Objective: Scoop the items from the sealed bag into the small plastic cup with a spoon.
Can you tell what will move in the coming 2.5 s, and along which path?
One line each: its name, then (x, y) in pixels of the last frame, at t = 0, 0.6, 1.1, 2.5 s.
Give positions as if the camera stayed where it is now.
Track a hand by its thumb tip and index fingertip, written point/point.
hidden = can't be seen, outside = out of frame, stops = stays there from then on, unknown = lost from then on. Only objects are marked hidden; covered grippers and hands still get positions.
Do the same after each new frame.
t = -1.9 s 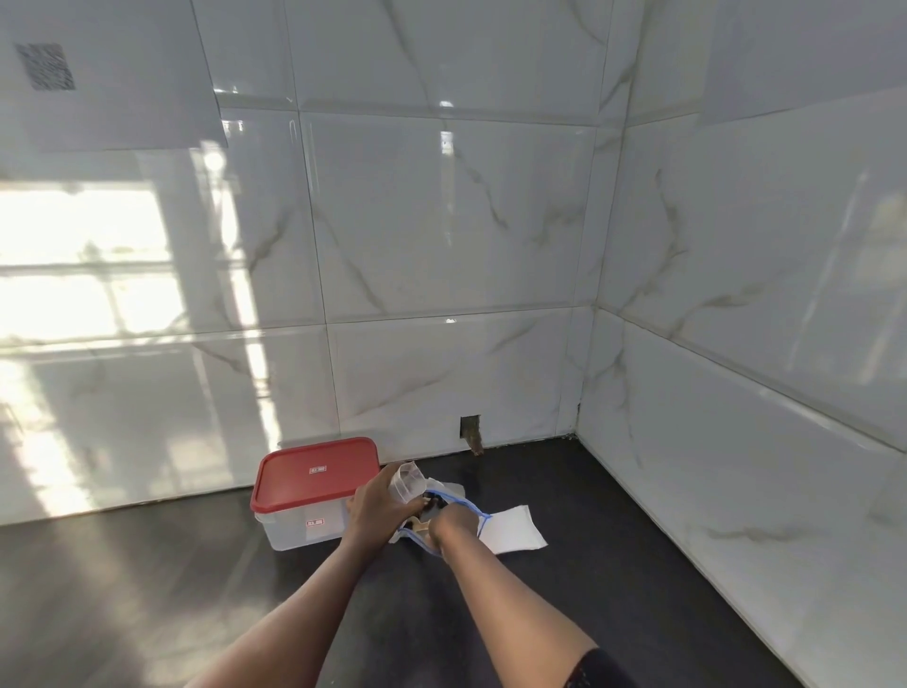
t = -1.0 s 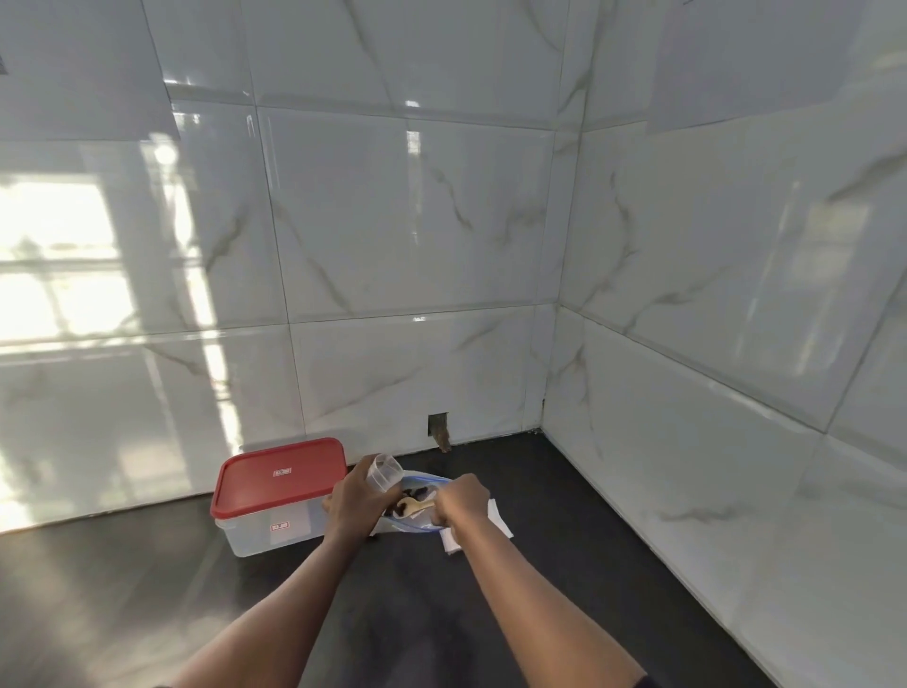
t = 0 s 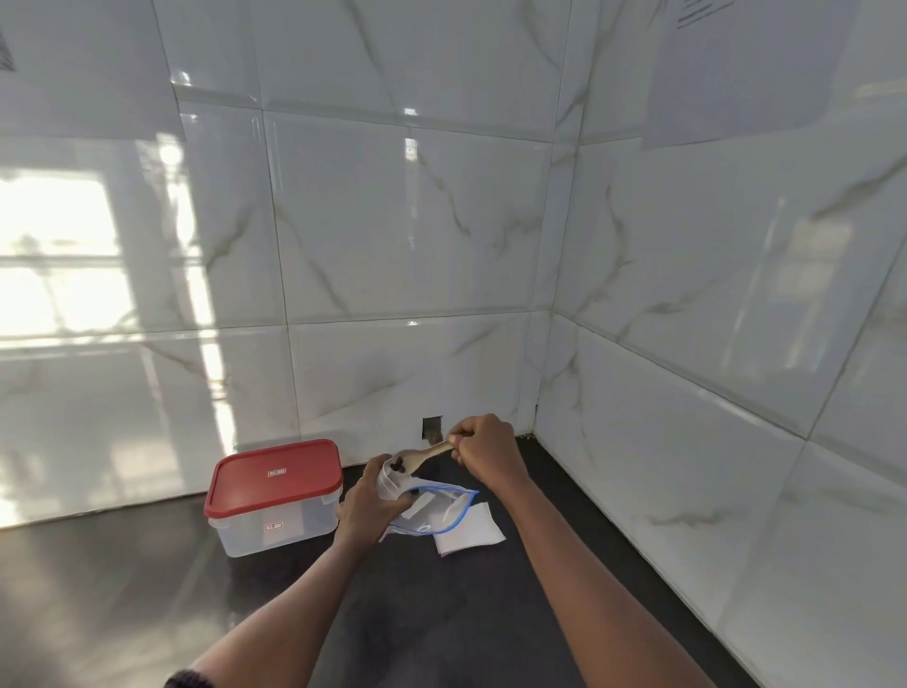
large clear bag with blue zipper: (429, 508) (427, 509) (399, 517) (399, 508)
small wooden spoon: (428, 452) (428, 458) (406, 507) (379, 527)
small clear zip bag: (393, 479) (385, 480) (375, 484) (361, 488)
left hand: (415, 496)/(392, 460) (408, 495)/(385, 464) (398, 496)/(381, 470) (379, 504)/(367, 475)
right hand: (455, 435)/(447, 438) (454, 427)/(446, 430) (424, 496)/(420, 492) (396, 509)/(388, 508)

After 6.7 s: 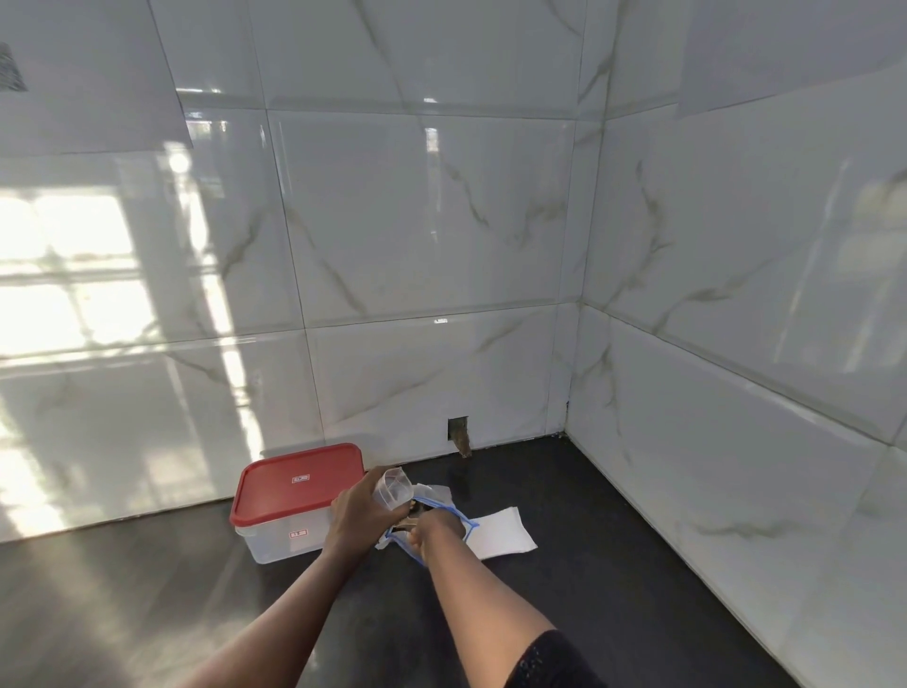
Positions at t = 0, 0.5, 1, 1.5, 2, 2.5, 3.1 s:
large clear bag with blue zipper: (427, 511) (431, 509) (434, 499) (441, 495) (452, 499) stops
small wooden spoon: hidden hidden (432, 496) (465, 492) (453, 444) (432, 442) (467, 462)
small clear zip bag: (394, 489) (402, 485) (406, 460) (407, 458) (411, 466) (406, 466) (402, 470)
left hand: (414, 501)/(401, 472) (416, 489)/(402, 464) (419, 468)/(405, 445) (425, 470)/(407, 441) (433, 479)/(409, 445) (427, 479)/(401, 446) (427, 477)/(400, 453)

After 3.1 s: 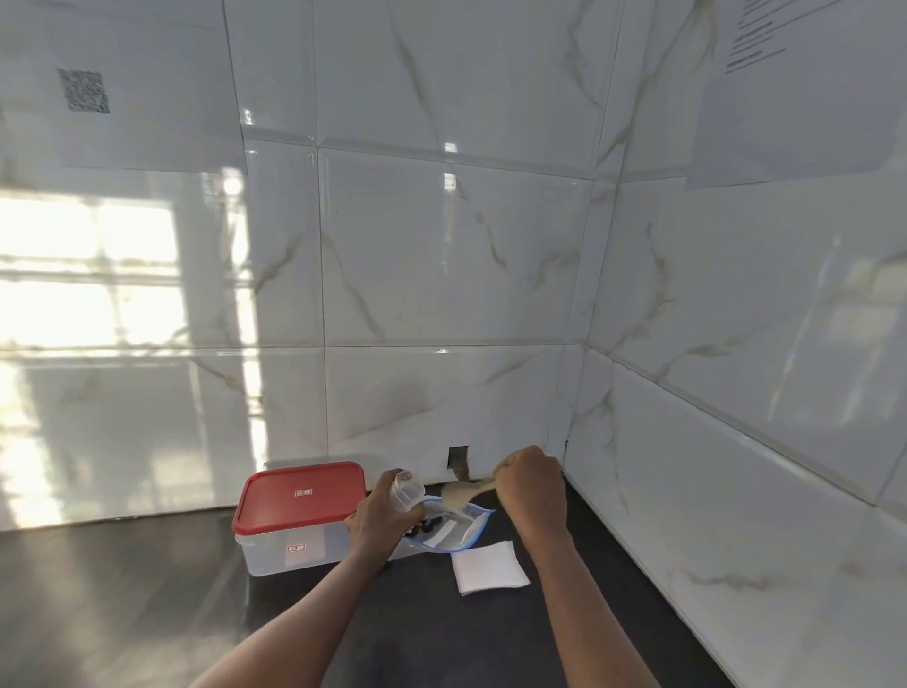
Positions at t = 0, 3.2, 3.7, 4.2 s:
small wooden spoon: (472, 489) hidden hidden (422, 526)

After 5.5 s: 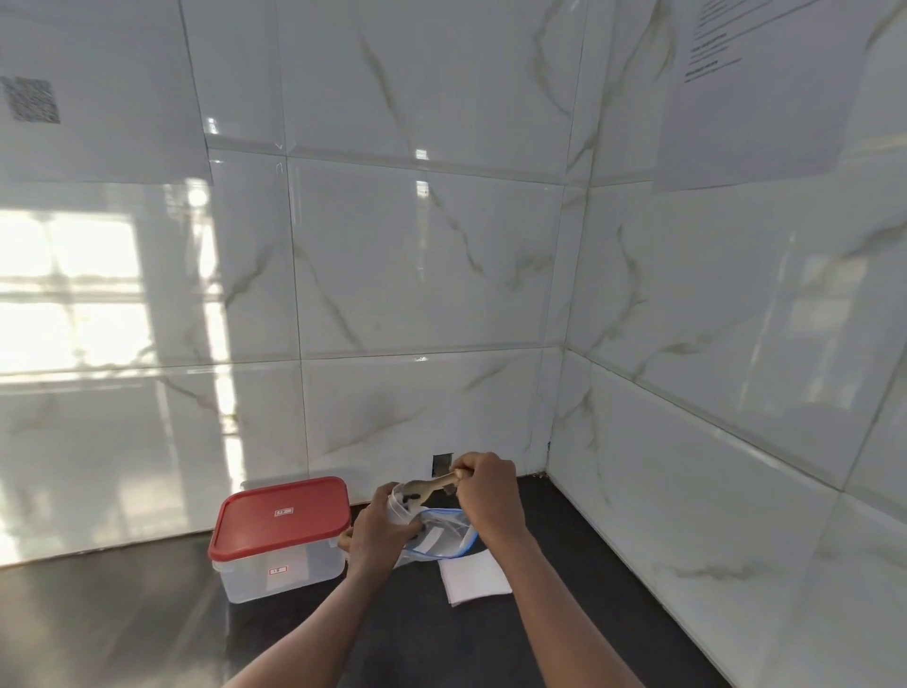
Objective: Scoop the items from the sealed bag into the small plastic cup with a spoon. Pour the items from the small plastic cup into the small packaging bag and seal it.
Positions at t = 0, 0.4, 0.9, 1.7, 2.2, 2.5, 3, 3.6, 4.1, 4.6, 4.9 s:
large clear bag with blue zipper: (438, 536) (441, 536) (431, 545) (419, 565) (416, 578) stops
small wooden spoon: (435, 484) (453, 486) (439, 544) (441, 593) (450, 601) stops
small clear zip bag: (402, 505) (403, 506) (402, 517) (416, 558) (434, 525) (452, 520) (461, 520) (466, 518) (467, 519) (468, 523) (475, 529)
left hand: (420, 513)/(396, 482) (421, 516)/(398, 486) (421, 524)/(396, 495) (442, 578)/(423, 537) (449, 496)/(444, 496) (431, 481)/(452, 487) (439, 492)/(443, 489) (443, 489)/(451, 486) (454, 491)/(458, 492) (463, 495)/(464, 493) (471, 504)/(473, 501)
right hand: (464, 466)/(448, 468) (492, 467)/(474, 471) (463, 529)/(462, 532) (451, 578)/(456, 602) (451, 515)/(444, 507) (468, 491)/(464, 490) (490, 497)/(485, 491) (495, 496)/(488, 493) (486, 495)/(476, 488) (475, 491)/(475, 485) (482, 499)/(476, 496)

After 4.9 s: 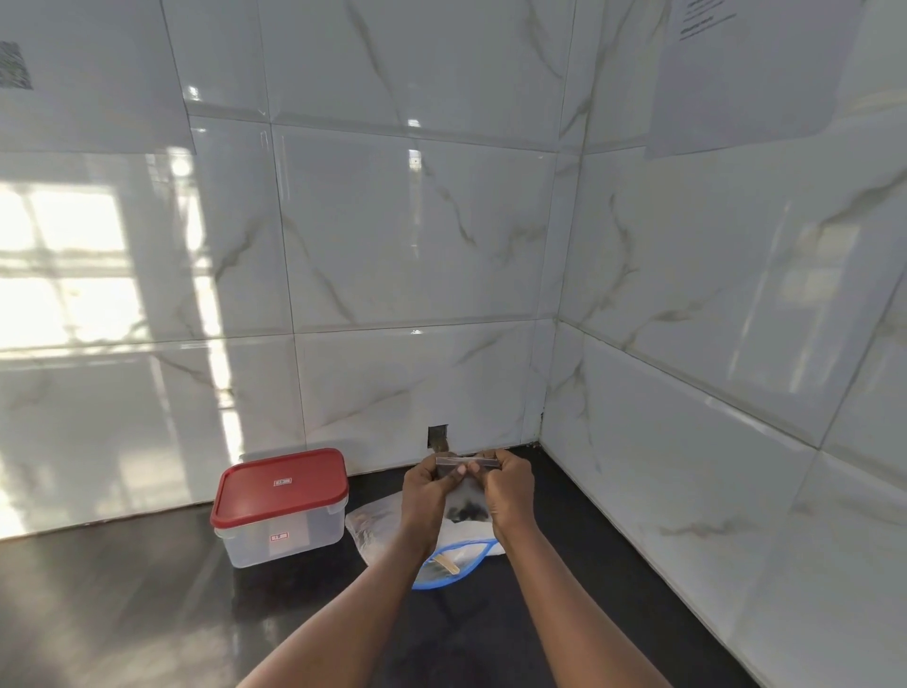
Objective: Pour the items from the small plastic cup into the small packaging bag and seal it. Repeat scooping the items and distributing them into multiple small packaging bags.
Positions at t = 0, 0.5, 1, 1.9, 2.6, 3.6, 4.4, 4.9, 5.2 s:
small clear zip bag: (466, 491) (502, 502) (545, 525) (582, 572) stops
small clear zip bag: hidden hidden hidden hidden (489, 530) (497, 490) (482, 546) (491, 529) (472, 518)
left hand: (463, 470)/(465, 467) (496, 476)/(497, 479) (522, 494)/(524, 492) (561, 536)/(561, 534) (473, 520)/(468, 505) (497, 483)/(503, 490) (488, 507)/(476, 523) (500, 566)/(494, 489) (487, 538)/(472, 486)
right hand: (474, 465)/(468, 462) (518, 483)/(518, 481) (563, 502)/(561, 497) (612, 551)/(605, 558) (491, 538)/(504, 532) (500, 486)/(509, 481) (502, 506)/(493, 500) (501, 523)/(494, 497) (475, 507)/(469, 496)

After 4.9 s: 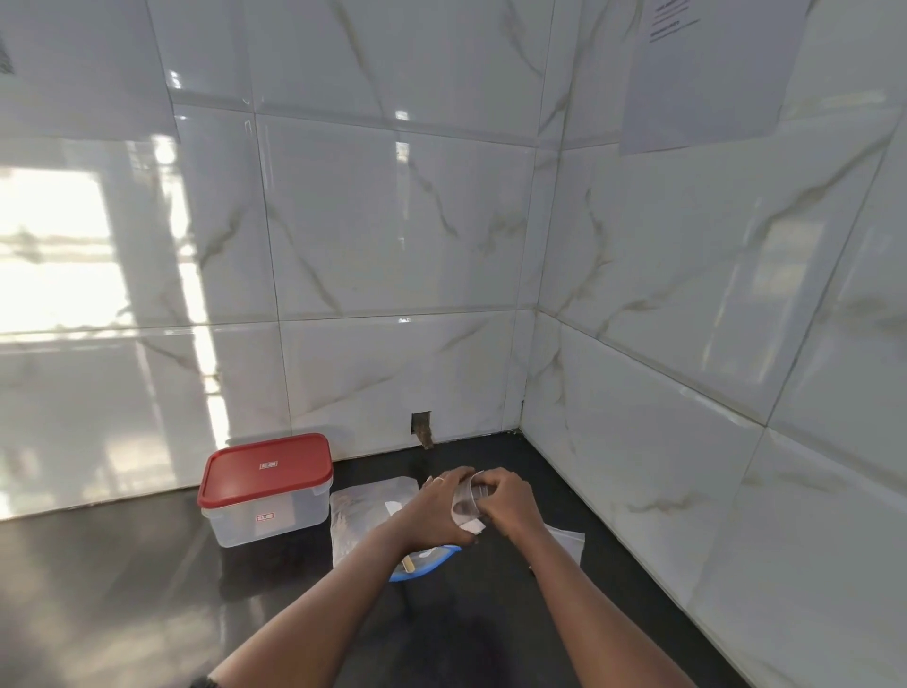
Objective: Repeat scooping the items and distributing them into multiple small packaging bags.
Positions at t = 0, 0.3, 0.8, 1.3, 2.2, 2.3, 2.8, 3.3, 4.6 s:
large clear bag with blue zipper: (377, 525) (377, 525) (377, 525) (392, 511) (392, 478) (392, 475) (413, 486) (409, 496) (396, 512)
small wooden spoon: (408, 563) (408, 563) hidden hidden (392, 476) (390, 479) (385, 497) (385, 506) (372, 516)
small clear zip bag: (469, 506) (452, 497) (416, 536) (385, 470) (362, 456) (360, 453) (376, 456) (379, 458) (362, 462)
left hand: (477, 539)/(473, 470) (465, 515)/(452, 467) (413, 556)/(423, 498) (392, 489)/(385, 452) (378, 470)/(367, 437) (378, 469)/(364, 435) (383, 472)/(382, 438) (389, 477)/(384, 441) (377, 481)/(370, 448)
right hand: (479, 501)/(473, 478) (454, 486)/(449, 476) (419, 588)/(417, 595) (407, 527)/(402, 517) (425, 461)/(413, 459) (425, 468)/(411, 470) (390, 492)/(387, 493) (379, 506)/(385, 499) (378, 503)/(378, 506)

